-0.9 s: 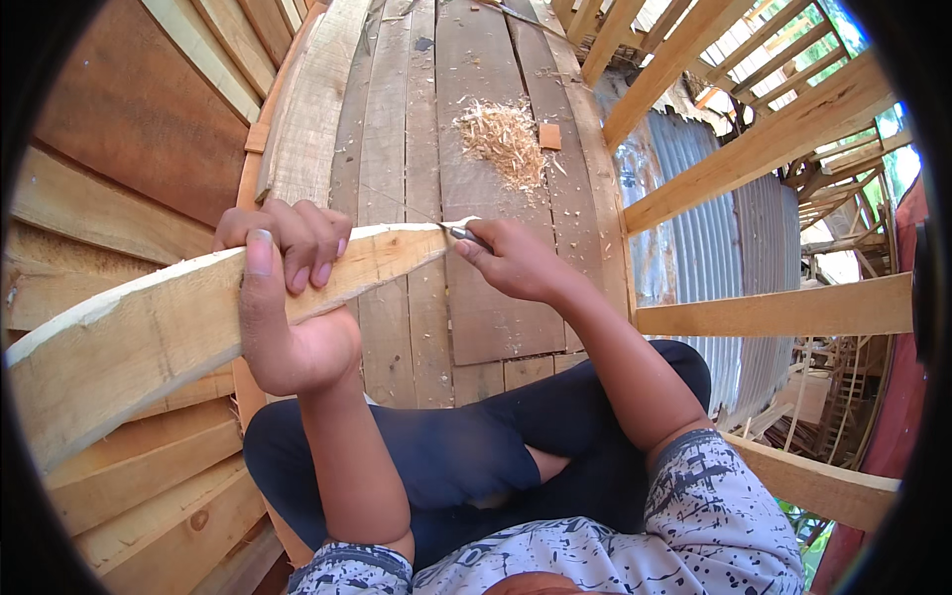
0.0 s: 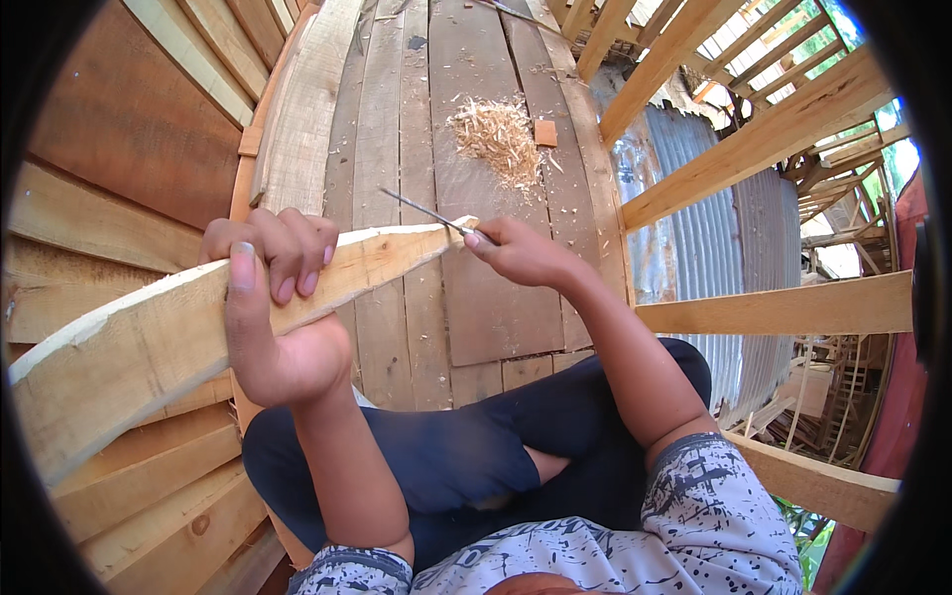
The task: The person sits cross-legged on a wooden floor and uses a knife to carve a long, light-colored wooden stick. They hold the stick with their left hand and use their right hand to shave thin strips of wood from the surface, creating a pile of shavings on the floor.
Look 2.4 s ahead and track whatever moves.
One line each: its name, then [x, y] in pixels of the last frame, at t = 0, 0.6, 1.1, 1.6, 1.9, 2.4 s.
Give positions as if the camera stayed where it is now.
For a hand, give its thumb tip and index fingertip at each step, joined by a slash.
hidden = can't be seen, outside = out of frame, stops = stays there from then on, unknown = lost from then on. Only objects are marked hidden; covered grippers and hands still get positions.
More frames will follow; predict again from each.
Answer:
long light-colored wooden stick: [205, 320] [194, 320] [198, 314] [186, 315] stops
thin-bladed carving knife: [443, 222] [447, 227] [461, 213] [422, 214] [429, 212] [424, 218]
left hand: [239, 257]/[258, 276] [224, 242]/[251, 268] [239, 233]/[260, 266] [242, 238]/[262, 266] [240, 240]/[260, 268] [236, 245]/[257, 273]
right hand: [472, 243]/[481, 255] [452, 232]/[472, 248] [477, 227]/[490, 250] [454, 230]/[476, 255] [464, 225]/[483, 247] [459, 231]/[475, 246]

